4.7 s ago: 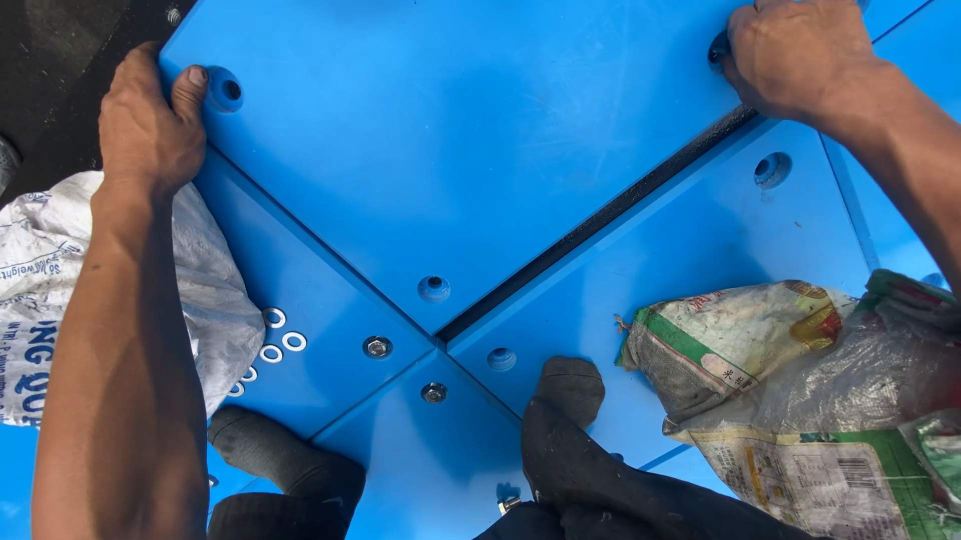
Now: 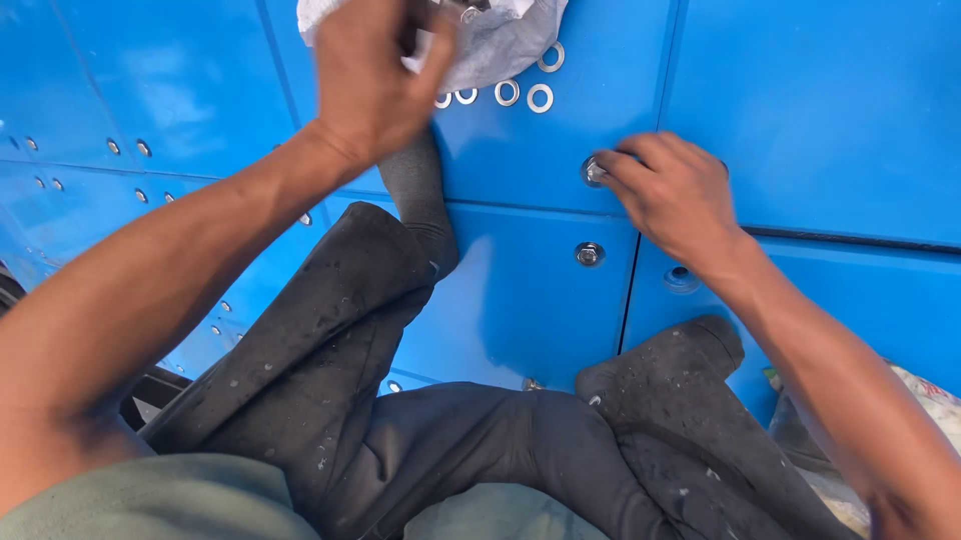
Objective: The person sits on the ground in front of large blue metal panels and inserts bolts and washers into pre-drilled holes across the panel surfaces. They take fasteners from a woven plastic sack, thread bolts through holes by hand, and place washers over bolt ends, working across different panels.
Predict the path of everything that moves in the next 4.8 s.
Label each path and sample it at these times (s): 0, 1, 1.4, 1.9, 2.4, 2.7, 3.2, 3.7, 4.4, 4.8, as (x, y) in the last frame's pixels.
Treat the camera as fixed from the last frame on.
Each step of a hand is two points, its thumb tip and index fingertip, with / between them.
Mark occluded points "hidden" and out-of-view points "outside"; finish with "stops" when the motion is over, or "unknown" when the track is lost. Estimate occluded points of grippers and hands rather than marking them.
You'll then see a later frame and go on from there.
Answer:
steel hex bolt: hidden hidden outside (737, 202) (727, 233) (712, 258) (676, 173) (681, 164) (685, 168) (677, 171)
steel washer: hidden (691, 129) (735, 147) (758, 175) (746, 216) (711, 266) (676, 169) (681, 161) (685, 165) (675, 168)
left hand: (446, 20)/(440, 14) (443, 14)/outside outside (729, 175)/(710, 187) (721, 199)/(698, 219) (666, 259)/(655, 259) (633, 217)/(652, 191) (633, 228)/(657, 193) stops
right hand: (602, 181)/(602, 158) (718, 126)/(685, 134) (749, 154)/(730, 142) (770, 193)/(766, 164) (695, 265)/(749, 202) (719, 265)/(715, 248) (667, 171)/(680, 162) (679, 161)/(709, 148) (675, 163)/(708, 170) (682, 188)/(692, 178)

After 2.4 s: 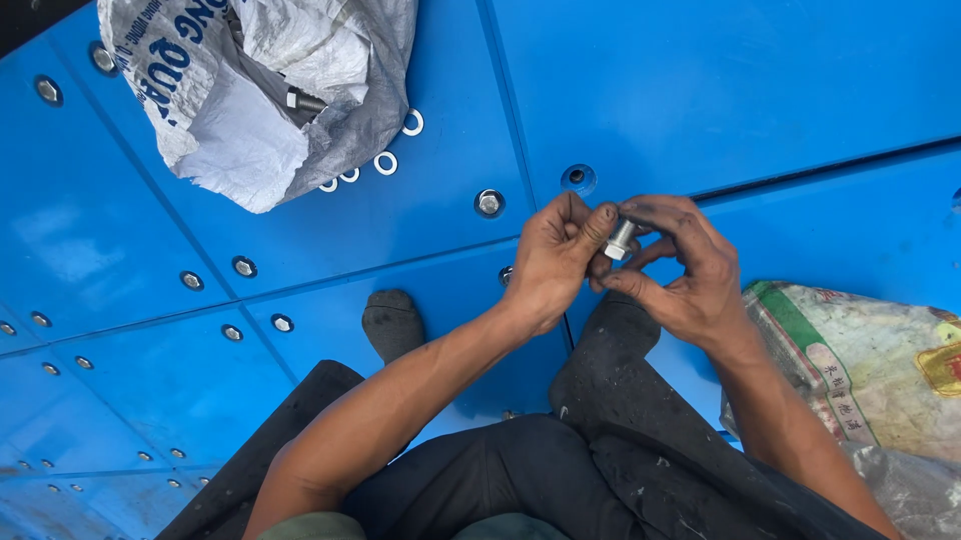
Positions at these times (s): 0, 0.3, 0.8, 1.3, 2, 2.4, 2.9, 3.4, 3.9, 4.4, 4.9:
steel hex bolt: (620, 239) (623, 257) (568, 194) (570, 185) (574, 186) (568, 191) (574, 187) (568, 186) hidden hidden hidden
steel washer: (628, 220) (626, 264) (568, 190) (570, 182) (574, 183) (567, 188) (574, 185) hidden hidden hidden hidden
left hand: (604, 212)/(595, 232) (585, 272)/(577, 274) (548, 240)/(555, 214) (552, 249)/(559, 214) (552, 250)/(561, 215) (551, 253)/(560, 216) (554, 253)/(565, 218) (505, 259)/(516, 235) (291, 135)/(276, 100) (293, 126)/(300, 123) (289, 193)/(306, 189)
right hand: (604, 275)/(625, 209) (630, 262)/(622, 248) (558, 195)/(566, 185) (565, 184)/(584, 166) (564, 186)/(591, 184) (576, 205)/(581, 195) (571, 197)/(606, 192) (570, 200)/(607, 194) (563, 218)/(579, 195) (563, 211)/(581, 188) (567, 182)/(595, 190)

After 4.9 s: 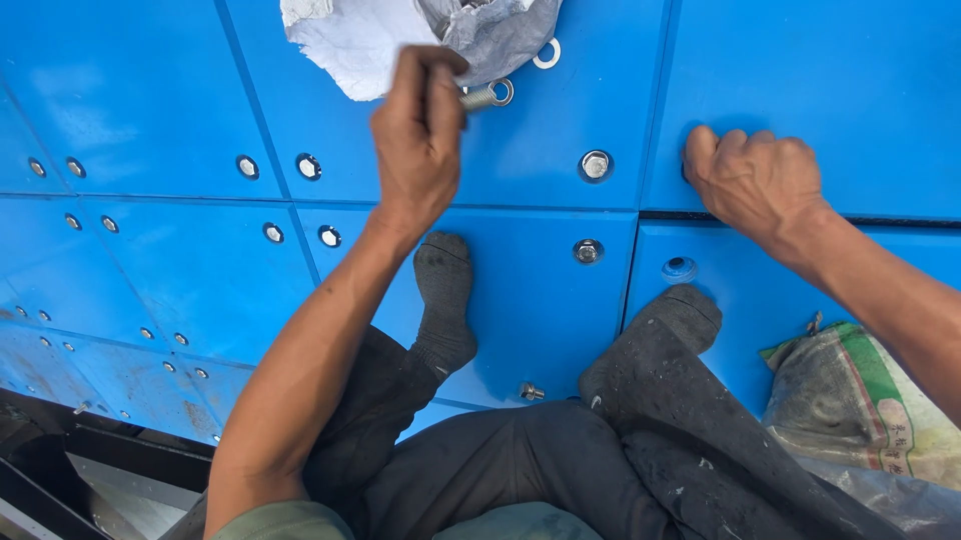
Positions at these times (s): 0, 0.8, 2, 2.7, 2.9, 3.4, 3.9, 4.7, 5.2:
blue panel with corner holes: (818, 93) (818, 93) (818, 93) outside outside outside outside outside outside
steel hex bolt: (478, 99) (543, 117) outside outside outside outside outside outside outside
steel washer: (547, 52) hidden hidden outside outside outside outside outside outside
left hand: (447, 70)/(461, 72) (523, 100)/(529, 105) outside outside outside outside outside outside outside
right hand: (701, 156)/(730, 171) (603, 82)/(617, 77) outside outside outside outside outside outside outside

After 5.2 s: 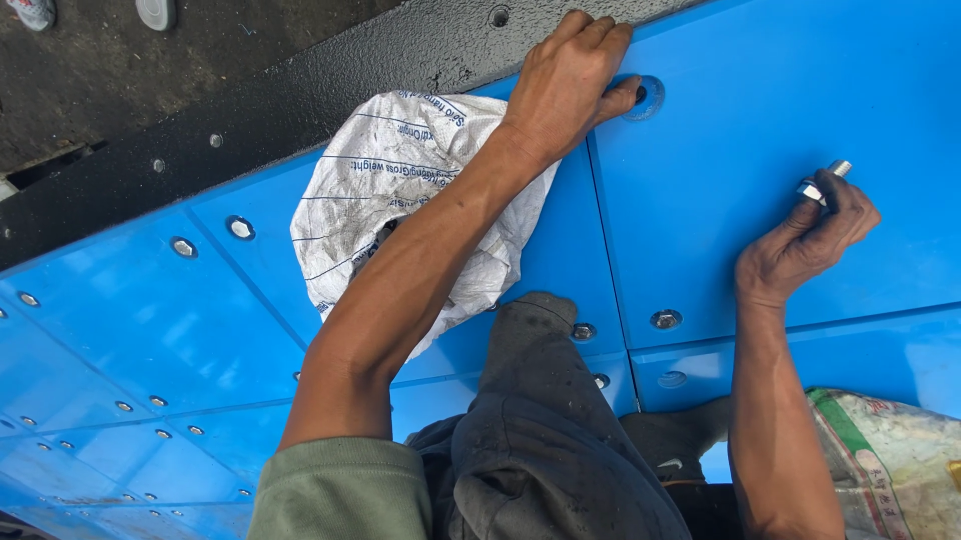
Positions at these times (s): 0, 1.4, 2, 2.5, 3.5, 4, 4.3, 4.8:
blue panel with corner holes: (788, 150) (738, 185) stops
steel hex bolt: (823, 181) (633, 105) (630, 112) (645, 92) (645, 97) hidden hidden hidden
steel washer: (812, 189) (633, 105) (630, 112) (635, 106) (645, 95) hidden hidden hidden
left hand: (634, 86)/(624, 37) (627, 50)/(611, 55) (631, 51)/(620, 50) (635, 53)/(624, 44) (627, 51)/(625, 30) (461, 397)/(459, 394) (454, 356)/(453, 344) (462, 300)/(452, 293)
right hand: (813, 199)/(818, 176) (648, 102)/(651, 86) (630, 128)/(641, 100) (646, 133)/(647, 114) (629, 116)/(687, 101) unknown

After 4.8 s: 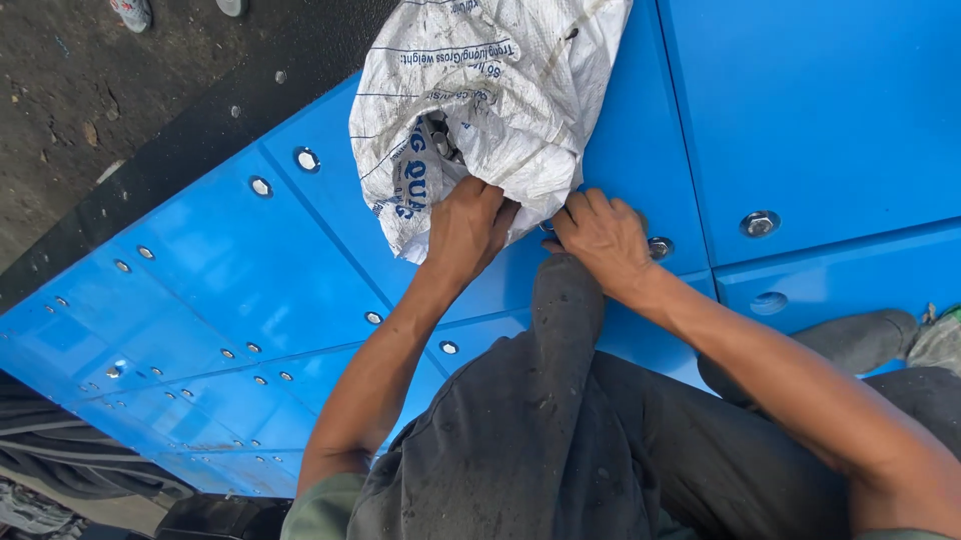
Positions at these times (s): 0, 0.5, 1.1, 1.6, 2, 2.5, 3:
steel hex bolt: hidden (554, 199) (730, 187) outside outside outside outside
steel washer: (547, 225) (593, 204) (741, 191) outside outside outside outside
left hand: (514, 211)/(503, 203) (539, 222)/(529, 196) (712, 228)/(690, 209) outside outside outside outside
right hand: (551, 251)/(564, 231) (607, 201)/(607, 183) (761, 203)/(764, 189) outside outside outside outside

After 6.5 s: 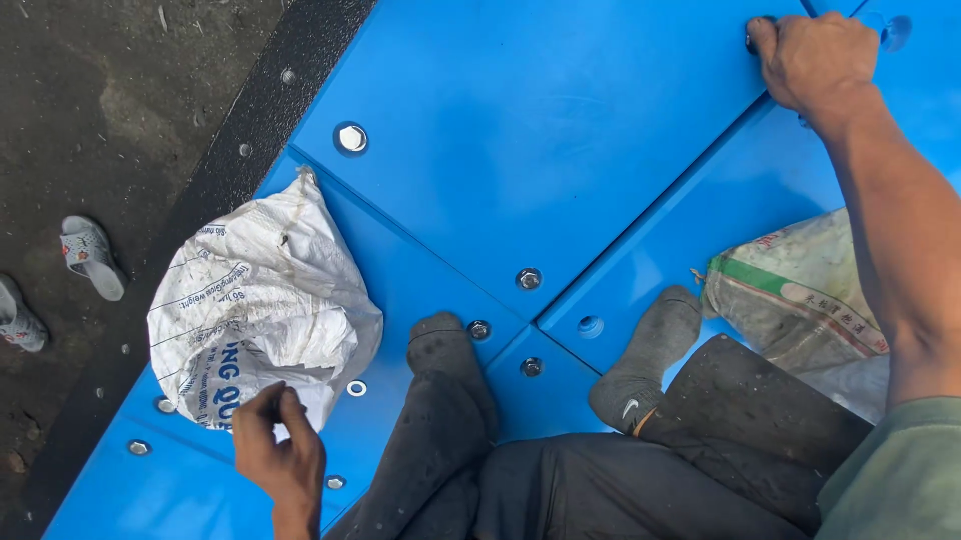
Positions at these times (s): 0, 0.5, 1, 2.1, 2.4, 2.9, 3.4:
steel hex bolt: hidden hidden hidden hidden hidden (362, 336) (423, 258)
steel washer: (356, 388) (356, 388) (356, 388) hidden hidden hidden (406, 262)
left hand: (294, 391)/(285, 390) (294, 356)/(293, 354) (340, 341)/(325, 349) (343, 355)/(329, 348) (348, 352)/(338, 356) (339, 348)/(358, 361) (338, 266)/(381, 229)

